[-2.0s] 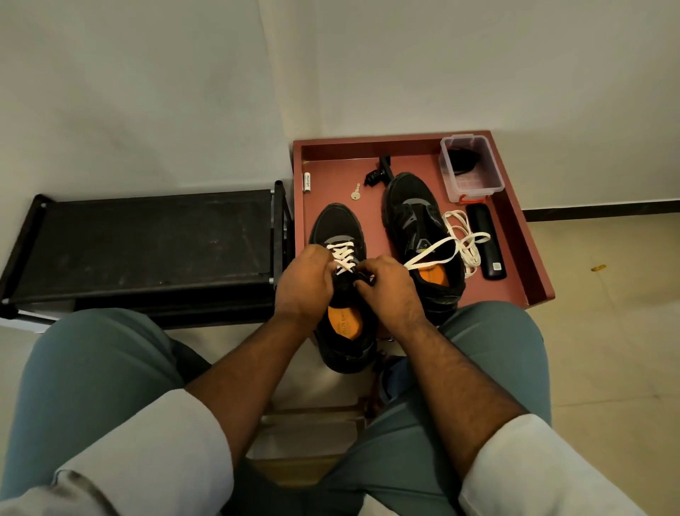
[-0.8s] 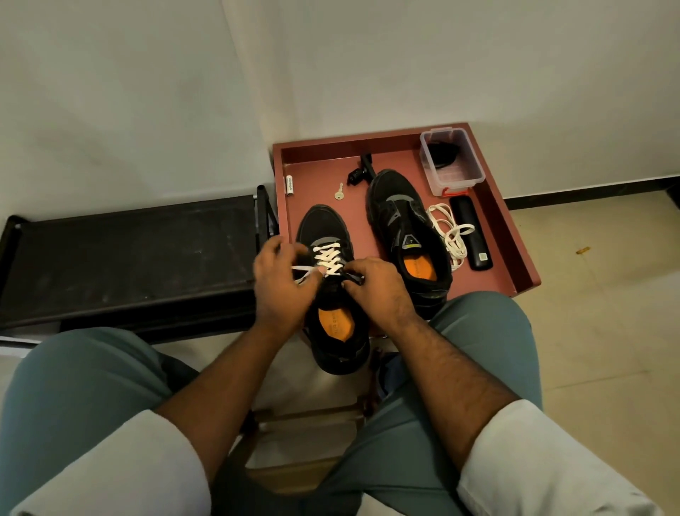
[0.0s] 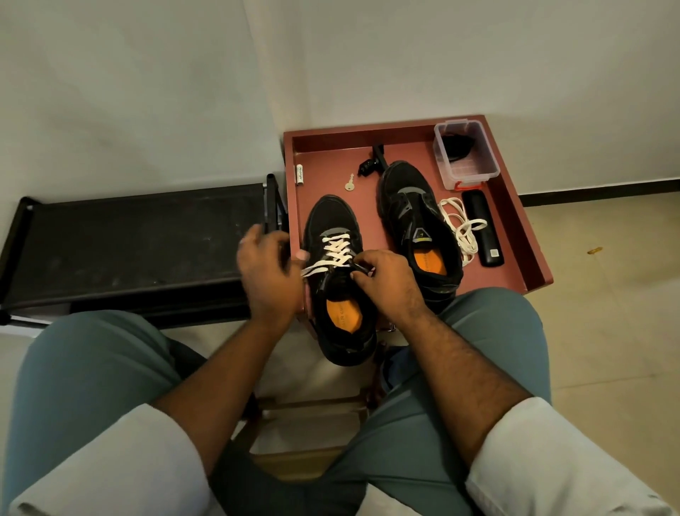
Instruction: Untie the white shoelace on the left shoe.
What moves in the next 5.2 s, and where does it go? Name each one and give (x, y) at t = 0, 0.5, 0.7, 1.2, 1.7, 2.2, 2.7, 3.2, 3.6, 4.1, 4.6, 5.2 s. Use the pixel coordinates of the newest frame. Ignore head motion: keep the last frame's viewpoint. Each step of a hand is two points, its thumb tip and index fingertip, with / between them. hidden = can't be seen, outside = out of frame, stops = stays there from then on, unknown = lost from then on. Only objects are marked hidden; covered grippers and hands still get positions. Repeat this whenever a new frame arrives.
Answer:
white shoelace: (334, 253) (335, 250) (334, 254) (335, 248) (335, 250) (335, 250) (335, 251) (339, 251) (334, 249) (334, 248) (340, 249) (344, 244)
left hand: (302, 252)/(288, 236) (321, 256)/(325, 253) (265, 253)/(248, 248) (325, 268)/(329, 266) (320, 265)/(325, 270) (317, 266)/(322, 266) (319, 266)/(323, 262) (315, 266)/(321, 262) (317, 269)/(323, 264) (319, 269)/(325, 265) (325, 270)/(327, 257) (337, 253)/(337, 255)
right hand: (354, 271)/(353, 259) (355, 273)/(355, 265) (357, 274)/(358, 266) (346, 264)/(344, 256) (334, 279)/(335, 262) (337, 270)/(341, 262) (341, 272)/(346, 248) (389, 232)/(398, 227) (337, 267)/(341, 267) (332, 279)/(334, 264) (410, 227)/(425, 211) (350, 271)/(349, 255)

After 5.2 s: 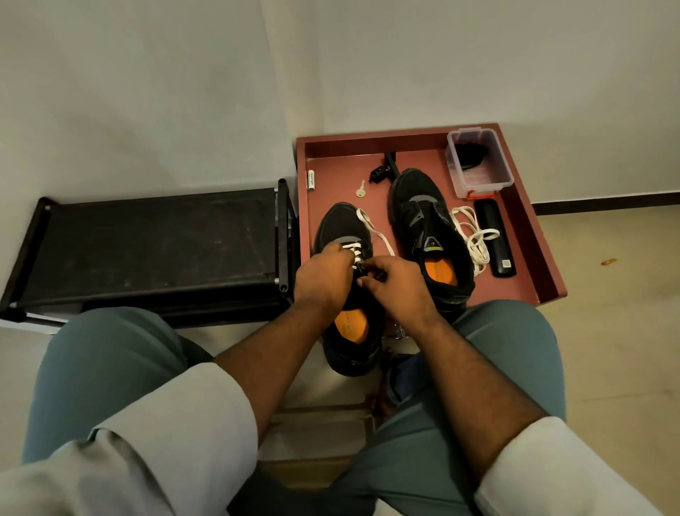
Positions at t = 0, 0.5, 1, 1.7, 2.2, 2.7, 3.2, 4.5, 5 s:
white shoelace: (355, 251) (351, 257) (343, 257) (346, 255) (352, 255) (341, 258) (351, 255) (345, 258) (341, 252)
left hand: (348, 261)/(347, 262) (351, 268)/(353, 242) (280, 256)/(284, 259) (316, 248)/(318, 247) (356, 274)/(351, 253) (281, 244)/(279, 241) (355, 273)/(353, 253) (300, 236)/(302, 236) (344, 277)/(345, 261)
right hand: (360, 279)/(360, 262) (362, 278)/(363, 257) (363, 278)/(365, 256) (365, 276)/(367, 256) (364, 275)/(365, 257) (365, 276)/(365, 259) (362, 278)/(367, 259) (368, 273)/(366, 257) (345, 270)/(343, 259)

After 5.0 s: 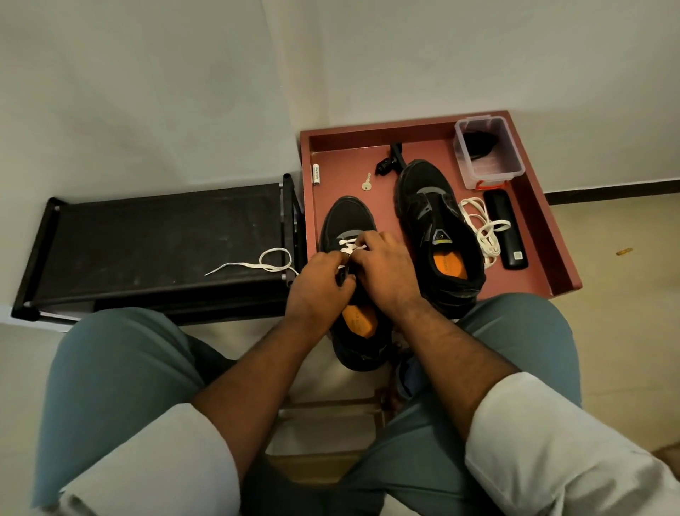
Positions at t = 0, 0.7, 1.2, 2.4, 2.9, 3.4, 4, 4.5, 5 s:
white shoelace: (347, 247) (351, 248) (351, 246) (353, 244) (361, 241) (360, 245) (359, 250) stops
left hand: (351, 272)/(351, 256) (341, 273)/(339, 283) (339, 272)/(342, 276) (343, 269)/(344, 258) (356, 239)/(356, 241) (356, 250)/(357, 238) (365, 256)/(364, 238) (342, 242)/(349, 236) (356, 253)/(355, 238)
right hand: (352, 265)/(350, 253) (360, 255)/(359, 252) (353, 268)/(353, 263) (412, 218)/(434, 191) (370, 260)/(365, 248) stops

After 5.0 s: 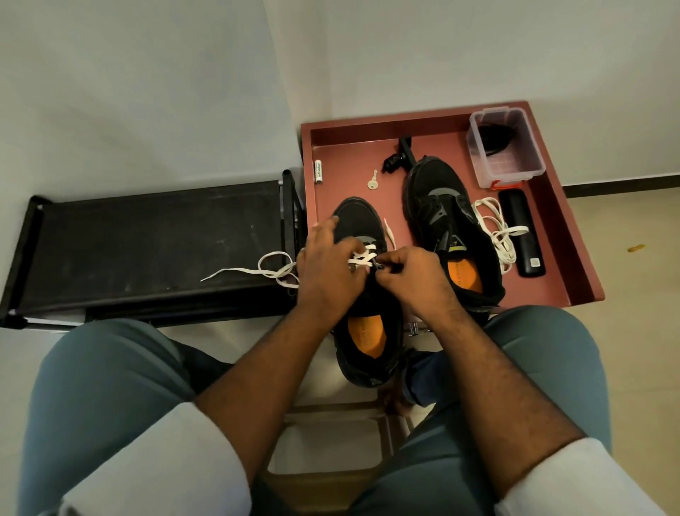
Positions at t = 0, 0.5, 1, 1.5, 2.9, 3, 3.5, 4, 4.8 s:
white shoelace: (363, 259) (350, 257) (364, 256) (350, 258) (359, 254) (360, 254) (362, 254) (351, 254) (358, 252)
left hand: (365, 264)/(363, 247) (260, 235)/(263, 235) (365, 270)/(360, 252) (297, 243)/(275, 233) (345, 279)/(346, 290) (344, 279)/(348, 289) (343, 279)/(347, 290) (344, 278)/(346, 289) (346, 272)/(349, 275)
right hand: (380, 270)/(376, 259) (384, 270)/(378, 258) (378, 270)/(374, 251) (373, 272)/(372, 246) (419, 226)/(420, 225) (406, 230)/(419, 209) (448, 212)/(447, 211) (355, 265)/(357, 263) (363, 259)/(370, 247)

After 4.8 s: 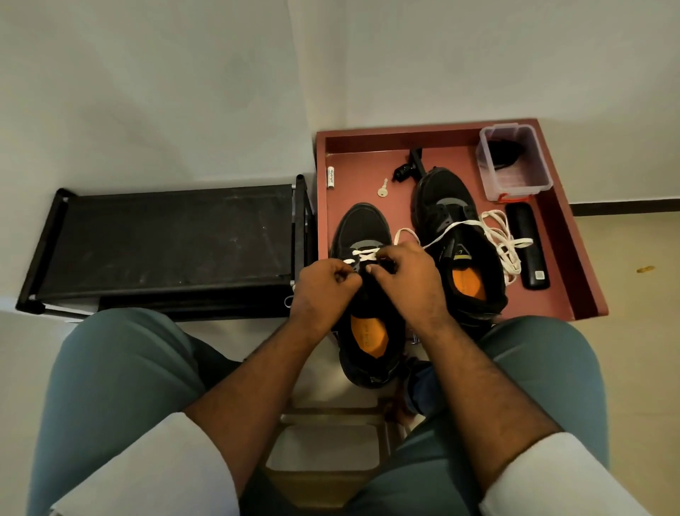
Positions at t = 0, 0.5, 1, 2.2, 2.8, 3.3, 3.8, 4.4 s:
white shoelace: (367, 255) (373, 254) (370, 255) (366, 247) (362, 246) (358, 246) (345, 250) (351, 249)
left hand: (354, 273)/(357, 277) (360, 250)/(362, 249) (365, 244)/(364, 251) (320, 208)/(323, 208) (343, 227)/(337, 240) (359, 243)/(349, 263) (269, 219)/(259, 221) (296, 227)/(304, 226)

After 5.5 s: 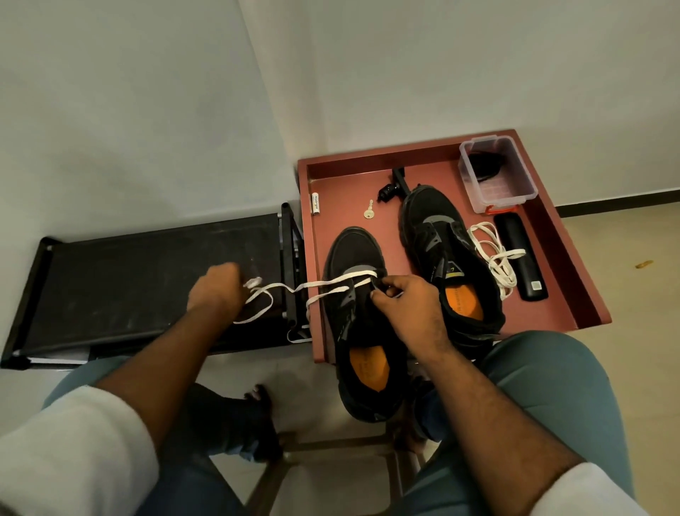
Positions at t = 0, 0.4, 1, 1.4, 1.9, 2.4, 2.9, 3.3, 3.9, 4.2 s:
white shoelace: (324, 285) (281, 293) (359, 280) (382, 246) (369, 264) (360, 269) (358, 268) (389, 261) (410, 236) (393, 258)
left hand: (250, 286)/(240, 289) (366, 276)/(367, 269) (358, 272)/(359, 262) (369, 301)/(350, 258) (370, 291)/(353, 259) (365, 295)/(349, 261) (365, 296)/(349, 262) (365, 297)/(350, 263) (368, 296)/(353, 264) (324, 277)/(322, 275)
right hand: (375, 290)/(376, 283) (367, 292)/(374, 280) (367, 281)/(370, 266) (423, 200)/(415, 197) (375, 282)/(365, 270) (374, 273)/(373, 270) (374, 286)/(369, 276) (445, 235)/(456, 206) (517, 211)/(516, 211) (427, 240)/(428, 233)

